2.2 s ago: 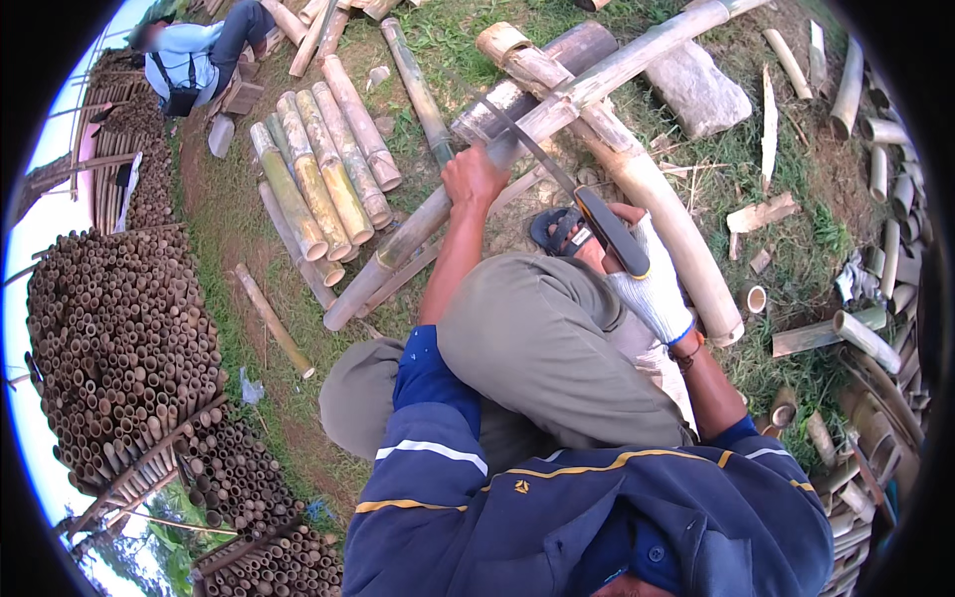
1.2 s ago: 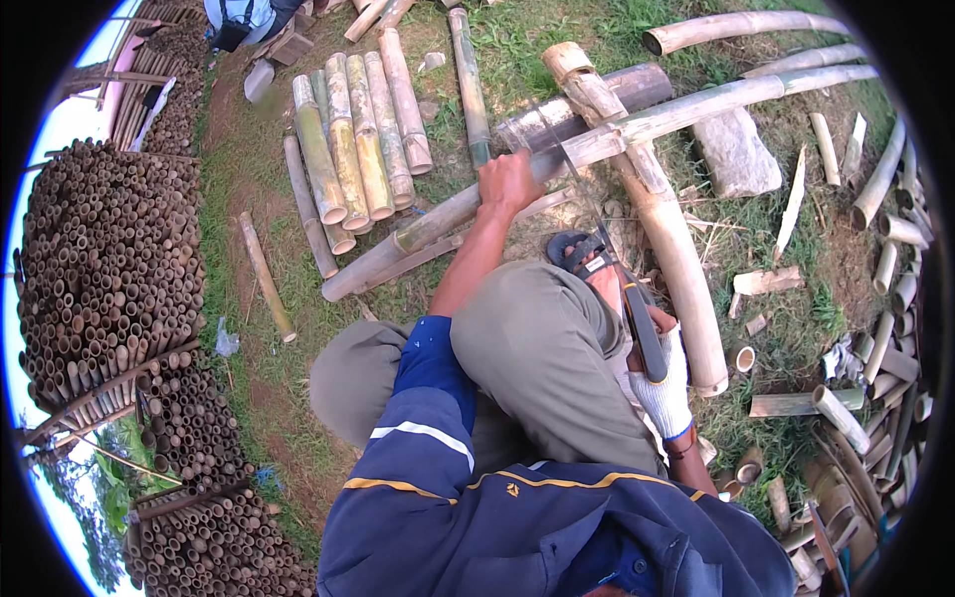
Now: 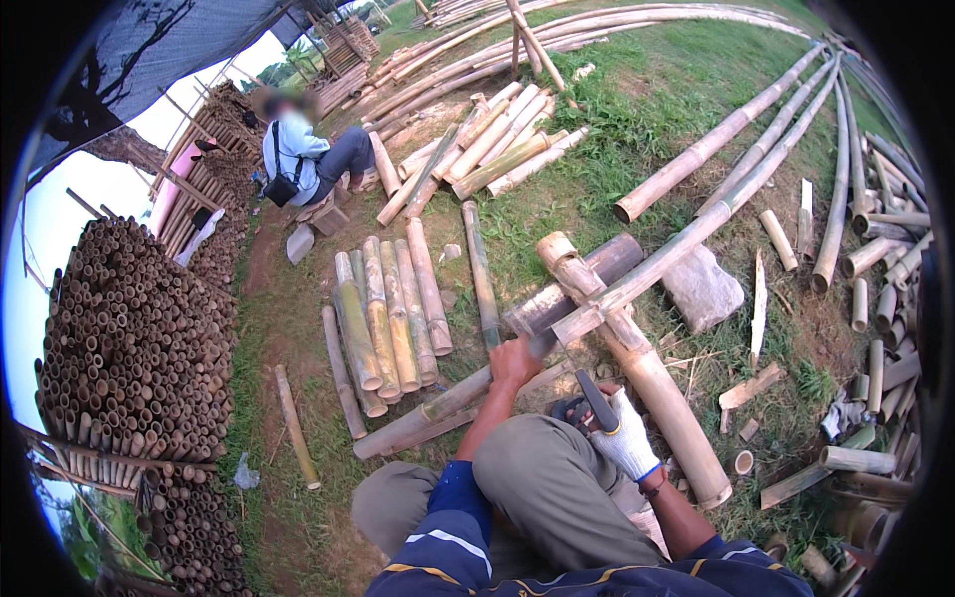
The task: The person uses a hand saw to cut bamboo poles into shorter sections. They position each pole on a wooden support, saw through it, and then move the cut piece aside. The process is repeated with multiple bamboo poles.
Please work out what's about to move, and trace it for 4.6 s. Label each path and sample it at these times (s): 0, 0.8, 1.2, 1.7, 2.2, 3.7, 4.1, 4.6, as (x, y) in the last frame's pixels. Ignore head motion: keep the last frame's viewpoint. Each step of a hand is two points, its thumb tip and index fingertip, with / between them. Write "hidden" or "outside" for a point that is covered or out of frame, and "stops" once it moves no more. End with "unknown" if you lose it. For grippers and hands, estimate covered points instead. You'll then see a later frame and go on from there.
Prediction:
hand saw with black and yellow handle: (571, 363) (610, 425) (577, 365) (577, 360) (611, 429) (559, 341) (604, 419) (581, 378)
right hand: (590, 421)/(599, 387) (629, 496)/(636, 459) (590, 422)/(599, 389) (595, 416)/(602, 380) (633, 499)/(641, 462) (575, 391)/(580, 357) (627, 488)/(629, 451) (595, 432)/(604, 397)

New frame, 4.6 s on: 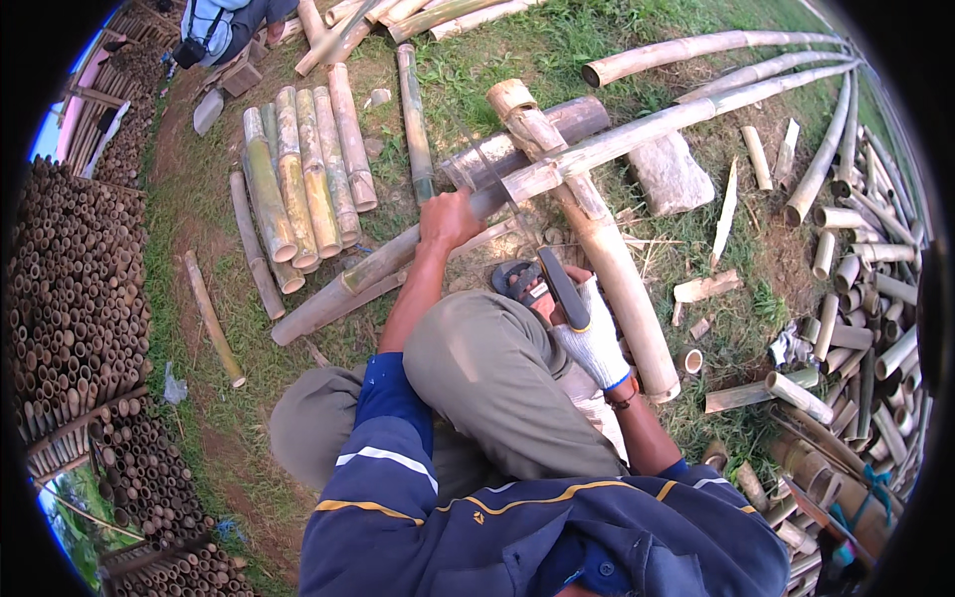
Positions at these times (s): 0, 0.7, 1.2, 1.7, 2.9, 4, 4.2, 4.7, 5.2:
hand saw with black and yellow handle: (537, 246) (537, 246) (515, 199) (542, 269) (567, 331) (535, 267) (566, 338) (556, 301) (518, 228)
right hand: (551, 311)/(564, 271) (547, 311)/(560, 273) (528, 262)/(534, 225) (563, 337)/(569, 294) (578, 421)/(589, 374) (551, 335)/(559, 294) (592, 418)/(596, 377) (577, 372)/(580, 332) (527, 285)/(538, 251)

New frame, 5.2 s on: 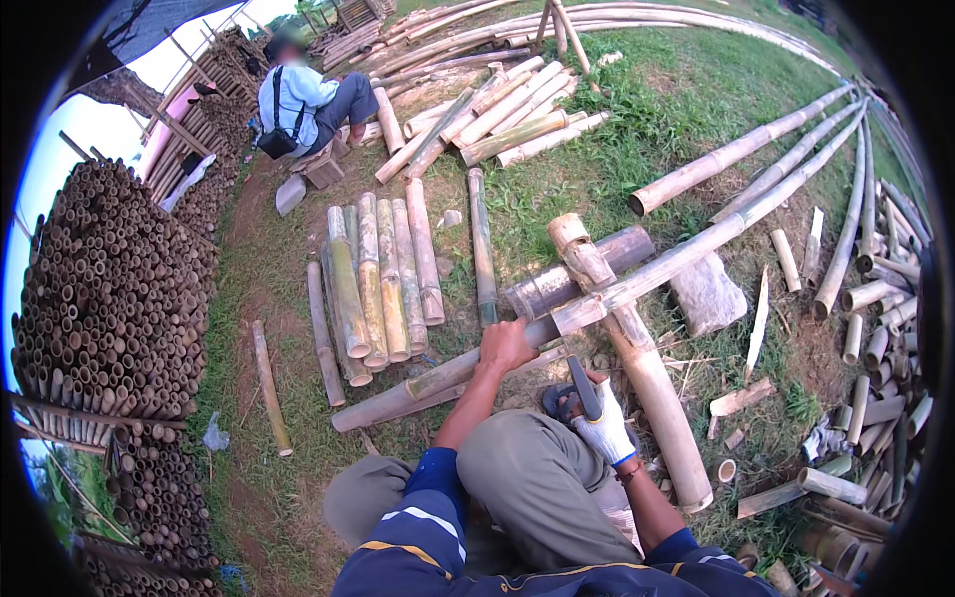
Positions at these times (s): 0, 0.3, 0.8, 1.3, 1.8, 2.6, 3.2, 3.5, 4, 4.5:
hand saw with black and yellow handle: (570, 355) (616, 435) (638, 396) (599, 347) (623, 370) (663, 331) stops
right hand: (574, 406)/(586, 376) (627, 519)/(636, 483) (596, 467)/(609, 425) (568, 390)/(576, 358) (585, 421)/(594, 388) (676, 435)/(694, 416) (689, 422)/(691, 422) stops

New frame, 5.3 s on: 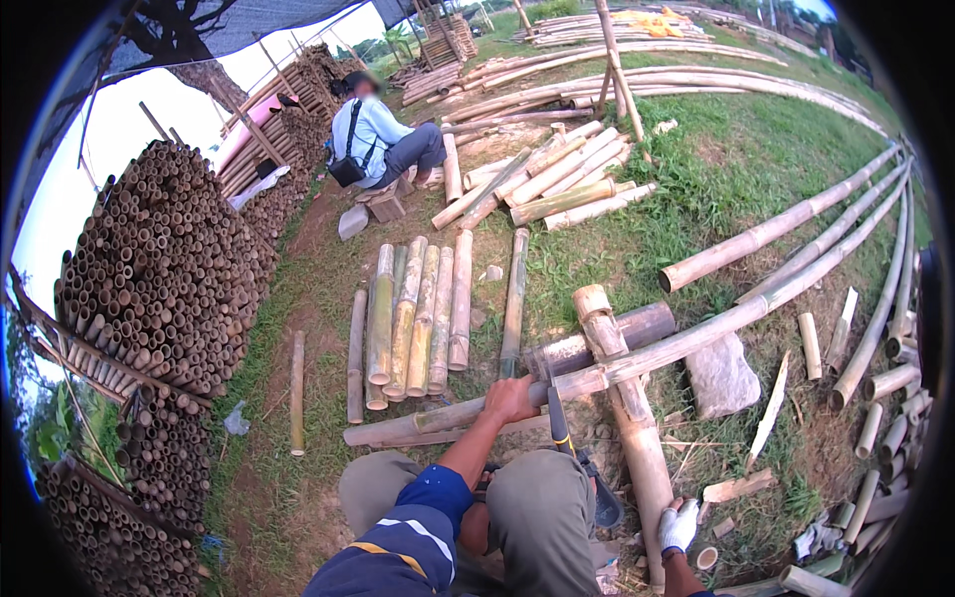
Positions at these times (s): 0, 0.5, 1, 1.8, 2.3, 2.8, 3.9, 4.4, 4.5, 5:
hand saw with black and yellow handle: (554, 400) (554, 400) (554, 400) (554, 400) (574, 396) (581, 373) (573, 462) (569, 471) (573, 471) (560, 440)
short grey-brown bamboo section: (449, 415) (449, 416) (450, 417) (490, 406) stops
long pale bamboo pole: (752, 309) (752, 310) (748, 312) (773, 298) (768, 301) (770, 301) (760, 309) stops
left hand: (541, 410)/(529, 384) (538, 411)/(529, 383) (540, 410)/(532, 382) (575, 397)/(568, 376) stops
right hand: (680, 501)/(684, 499) (681, 501)/(685, 498) (680, 502)/(685, 499) (671, 498)/(685, 483) (604, 447)/(623, 429) (598, 411)/(612, 395) (624, 559)/(646, 530) (631, 552)/(637, 542) (636, 552)/(640, 545) (622, 512)/(634, 493)

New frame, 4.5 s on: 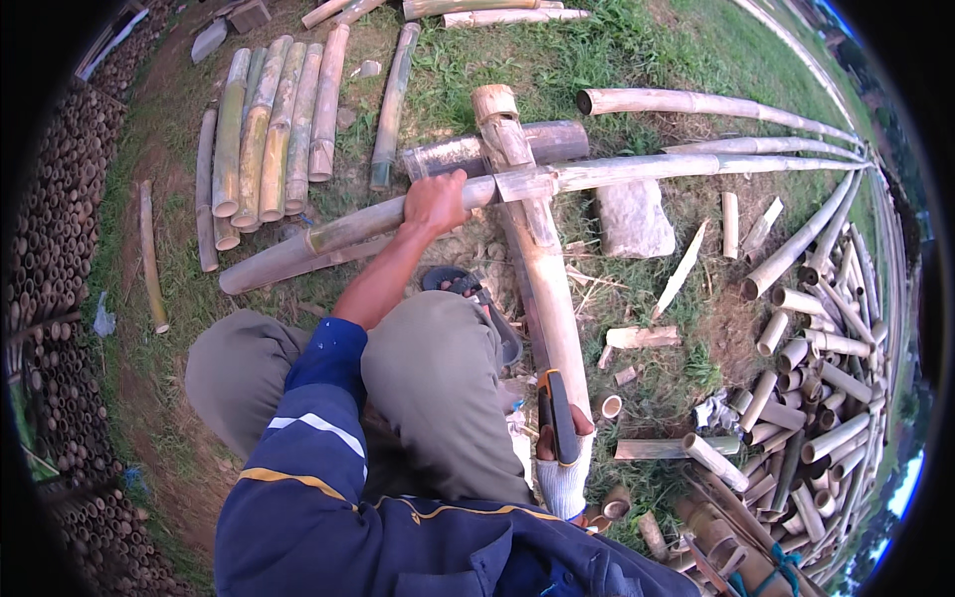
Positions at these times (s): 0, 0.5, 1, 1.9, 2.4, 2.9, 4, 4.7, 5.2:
hand saw with black and yellow handle: (543, 343) (590, 322) (589, 229) (658, 299) (630, 234) (715, 343) (615, 331) (578, 332) (563, 231)
long pale bamboo pole: (697, 164) (702, 166) (709, 170) (707, 169) (667, 177) (651, 176) (710, 167) stops
right hand: (557, 407)/(559, 397) (534, 355)/(547, 333) (505, 274)/(527, 248) (523, 351)/(540, 321) (505, 259)/(523, 236) (522, 356)/(545, 324) (532, 391)/(551, 360) (537, 399)/(551, 368) (504, 289)/(523, 258)

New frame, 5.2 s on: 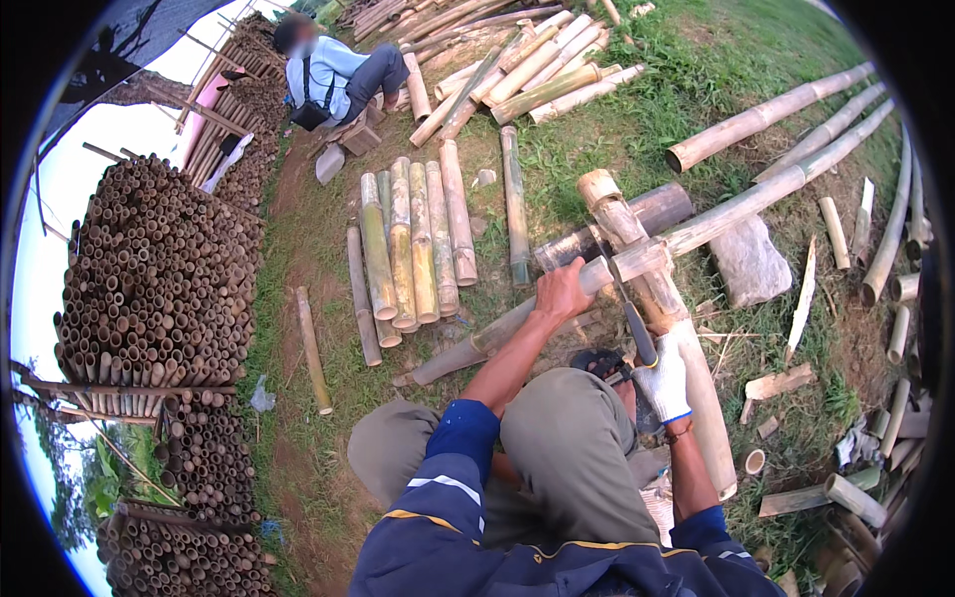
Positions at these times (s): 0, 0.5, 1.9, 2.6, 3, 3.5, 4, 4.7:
hand saw with black and yellow handle: (625, 303) (620, 305) (614, 283) (629, 296) (653, 303) (823, 342) (800, 338) (784, 347)
short grey-brown bamboo section: (510, 324) (488, 321) (225, 363) (349, 299) stops
left hand: (589, 295)/(580, 268) (545, 309)/(535, 262) (192, 327)/(179, 345) (431, 417)/(424, 415) (459, 415)/(451, 408) (452, 322)/(449, 305) (564, 259)/(573, 231) (640, 287)/(622, 254)
right hand: (638, 363)/(650, 331) (643, 406)/(648, 383) (645, 395)/(655, 376) (643, 414)/(655, 387) (683, 406)/(694, 388) (766, 392)/(786, 377) (711, 355)/(726, 346) (695, 354)/(703, 349)

